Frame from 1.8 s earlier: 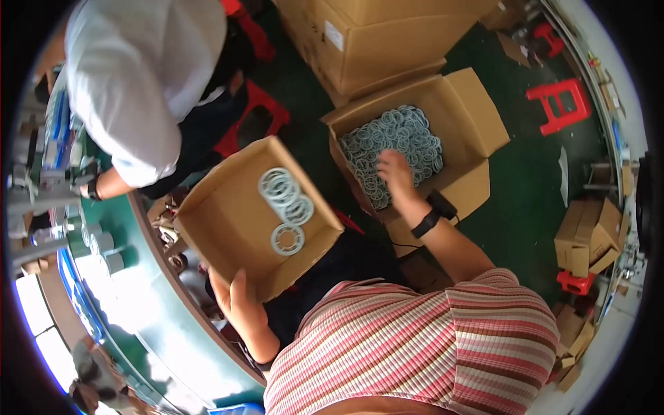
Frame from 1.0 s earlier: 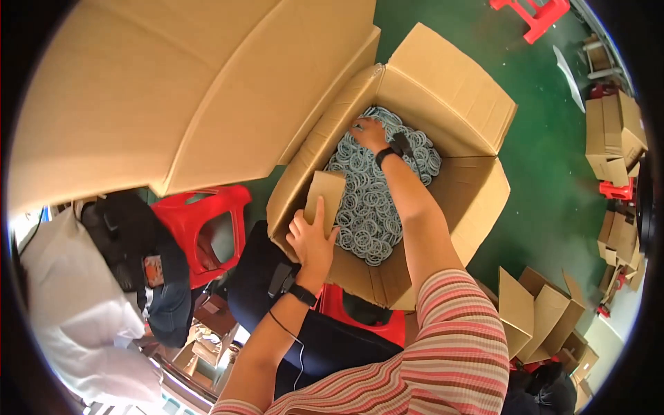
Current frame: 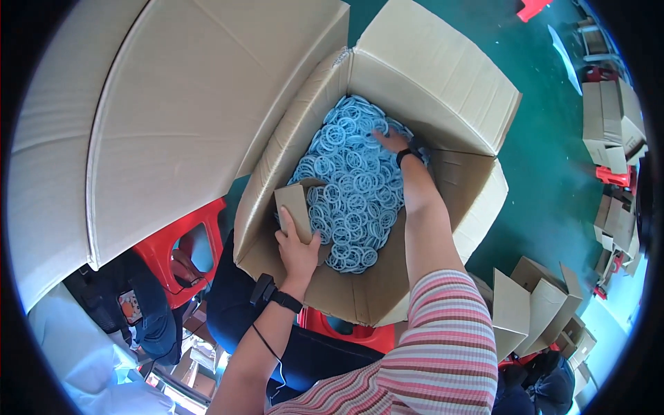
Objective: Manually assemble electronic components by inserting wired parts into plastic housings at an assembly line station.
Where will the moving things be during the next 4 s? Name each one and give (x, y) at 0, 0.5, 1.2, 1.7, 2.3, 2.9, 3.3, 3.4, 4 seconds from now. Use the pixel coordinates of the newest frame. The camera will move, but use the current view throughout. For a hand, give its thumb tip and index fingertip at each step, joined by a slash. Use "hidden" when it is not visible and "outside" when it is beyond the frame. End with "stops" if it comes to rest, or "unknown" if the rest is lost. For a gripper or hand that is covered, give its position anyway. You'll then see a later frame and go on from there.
small cardboard box: (301, 211) (300, 210) (290, 215) (293, 216) (303, 211) (292, 214) (303, 203) (314, 199) (344, 204)
left hand: (316, 234)/(279, 206) (309, 237)/(277, 203) (303, 246)/(272, 212) (308, 243)/(275, 209) (308, 239)/(282, 207) (295, 242)/(270, 207) (300, 229)/(276, 194) (308, 226)/(284, 189) (322, 232)/(296, 184)
right hand: (370, 130)/(384, 126) (342, 169)/(353, 172) (381, 158)/(398, 156) (352, 183)/(348, 179) (371, 177)/(393, 174) (327, 206)/(333, 200) (331, 190)/(350, 190) (336, 190)/(357, 185) (358, 235)/(354, 218)

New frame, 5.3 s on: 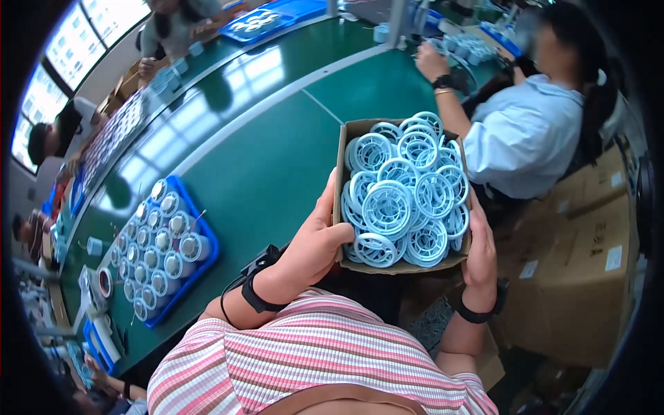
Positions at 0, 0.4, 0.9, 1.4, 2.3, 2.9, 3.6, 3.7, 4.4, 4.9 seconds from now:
small cardboard box: (403, 195) (279, 158) (246, 141) (248, 133) (252, 136) (248, 145) stops
pale blue wired housing: (194, 247) (194, 247) (194, 247) (194, 247) (194, 247) (194, 247) (196, 256) (196, 259) (243, 237) (256, 246)
pale blue spoked ring: hidden hidden hidden hidden hidden hidden (266, 109) (264, 105) (292, 199) (290, 208)
left hand: (354, 237)/(348, 170) (262, 192)/(240, 165) (244, 183)/(234, 162) (280, 186)/(266, 163) (233, 262)/(218, 245) (213, 274)/(202, 256) (205, 272)/(199, 237) (198, 278)/(202, 243) (255, 249)/(235, 226) (280, 264)/(253, 230)
right hand: (473, 211)/(458, 181) (337, 135)/(325, 125) (306, 97)/(297, 111) (302, 118)/(295, 110) (311, 128)/(330, 118) (298, 134)/(307, 110) (267, 112)/(260, 107) (273, 100)/(262, 94) (306, 203)/(299, 186) (309, 224)/(291, 201)

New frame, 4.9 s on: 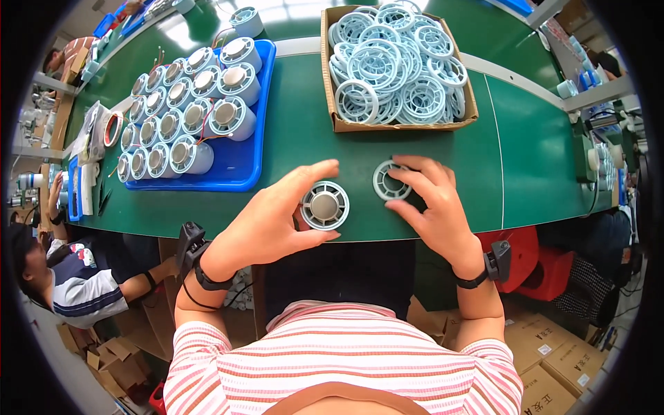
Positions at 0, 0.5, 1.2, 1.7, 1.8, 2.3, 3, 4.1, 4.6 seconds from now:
pale blue wired housing: (325, 205) (334, 207) (366, 203) (367, 203) (367, 203) (510, 149) (524, 143) stops
pale blue wired housing: (190, 156) (190, 156) (190, 156) (190, 156) (190, 156) (193, 162) (204, 165) (342, 207) (358, 208)
pale blue spoked ring: (392, 181) (390, 205) (385, 205) (385, 205) (384, 202) (443, 179) (533, 142) stops
pale blue spoked ring: hidden hidden hidden hidden hidden hidden (386, 184) (393, 195) (343, 207)
left hand: (332, 235)/(329, 172) (334, 239)/(345, 182) (369, 224)/(380, 171) (365, 209)/(378, 180) (368, 217)/(373, 177) (195, 174)/(192, 141) (222, 183)/(204, 141) (349, 224)/(349, 175) (361, 234)/(370, 181)
right hand: (393, 210)/(396, 171) (396, 222)/(395, 175) (370, 227)/(376, 170) (367, 228)/(369, 179) (369, 219)/(365, 178) (491, 144)/(510, 118) (413, 149)/(403, 137) (390, 220)/(410, 164) (363, 231)/(360, 168)

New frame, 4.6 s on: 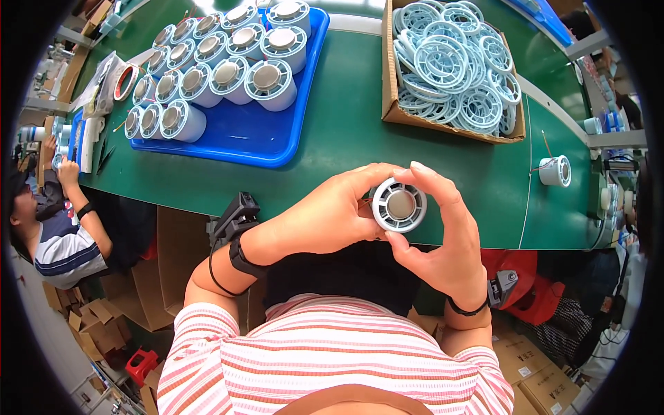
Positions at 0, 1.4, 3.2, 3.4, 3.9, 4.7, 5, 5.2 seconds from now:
pale blue wired housing: (397, 204) hidden (542, 174) stops
pale blue wired housing: (271, 83) (270, 95) (393, 214) (392, 216) (394, 217) (520, 180) stops
pale blue wired housing: (284, 48) (284, 48) (284, 48) (284, 48) (284, 48) (281, 80) (282, 70) (345, 153)
pale blue spoked ring: (399, 204) hidden (548, 175) stops
pale blue spoked ring: hidden hidden (396, 213) (395, 215) (395, 219) (532, 180) stops
pale blue spoked ring: hidden hidden hidden hidden hidden (445, 60) (451, 60) (466, 69)
left hand: (392, 232)/(408, 178) (253, 110)/(281, 74) (390, 240)/(407, 191) (389, 242)/(407, 192) (386, 229)/(402, 197) (271, 89)/(292, 50) (279, 100)/(292, 40) (331, 173)/(366, 111)
right hand: (396, 229)/(414, 164) (498, 145)/(499, 121) (398, 238)/(408, 177) (397, 242)/(407, 180) (394, 243)/(405, 187) (481, 123)/(483, 92) (459, 82)/(459, 63) (464, 111)/(470, 93)

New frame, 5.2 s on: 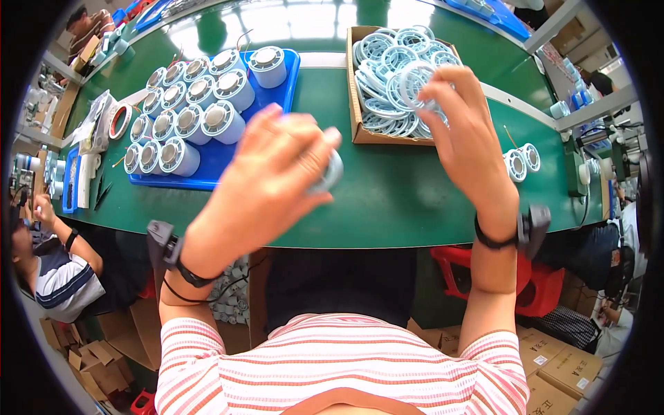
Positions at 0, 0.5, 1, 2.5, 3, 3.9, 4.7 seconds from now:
pale blue wired housing: (486, 174) (486, 174) (486, 174) (510, 167) (524, 161) (549, 151) (549, 151)
pale blue wired housing: (323, 169) (341, 204) (368, 214) (487, 164) (536, 160) stops
pale blue wired housing: (223, 121) (223, 121) (223, 121) (223, 121) (223, 121) (243, 135) (345, 212)
pale blue spoked ring: (418, 86) (392, 198) (368, 212) (494, 163) (544, 158) stops
pale blue spoked ring: hidden hidden hidden hidden hidden (421, 78) (411, 207)
left hand: (315, 193)/(338, 135) (350, 231)/(352, 181) (369, 241)/(376, 193) (351, 212)/(361, 194) (335, 207)/(344, 190) (246, 168)/(252, 114) (349, 236)/(356, 186)
right hand: (424, 123)/(426, 106) (391, 219)/(400, 190) (373, 238)/(378, 172) (474, 174)/(494, 146) (531, 163)/(548, 146) (434, 96)/(432, 78) (408, 233)/(407, 194)

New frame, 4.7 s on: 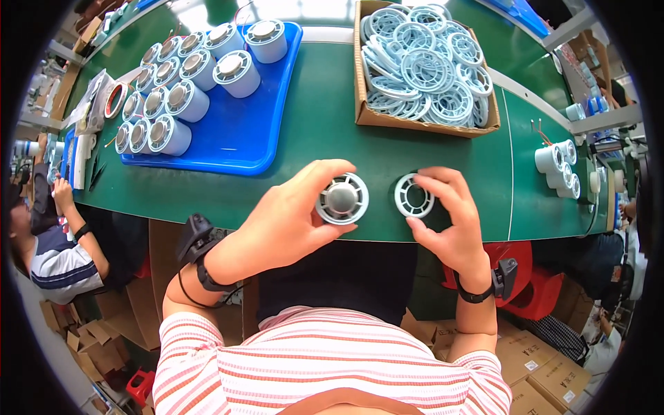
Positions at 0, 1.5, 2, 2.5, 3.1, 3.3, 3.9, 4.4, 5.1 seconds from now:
pale blue wired housing: (341, 198) (377, 211) (525, 167) stops
pale blue wired housing: (237, 73) (237, 73) (240, 86) (307, 167) (349, 191) (366, 197) (372, 203) (374, 203) (514, 167)
pale blue wired housing: (266, 40) (266, 40) (266, 40) (266, 40) (266, 40) (266, 40) (266, 40) (266, 40) (262, 68)
pale blue spoked ring: (414, 196) (382, 213) (532, 167) stops
pale blue spoked ring: hidden hidden hidden (437, 146) (413, 200) (388, 207) (379, 206) (378, 204) (518, 166)
left hand: (345, 225)/(354, 171) (370, 213)/(383, 188) (245, 102)/(250, 64) (297, 172)/(316, 121) (352, 223)/(361, 168) (368, 226)/(380, 173) (365, 223)/(386, 181) (371, 213)/(381, 180) (255, 82)/(272, 41)
right hand: (409, 224)/(411, 182) (377, 229)/(372, 183) (460, 115)/(460, 97) (454, 138)/(453, 122) (410, 226)/(414, 184) (382, 231)/(394, 177) (369, 239)/(370, 177) (375, 226)/(372, 175) (442, 67)/(441, 47)

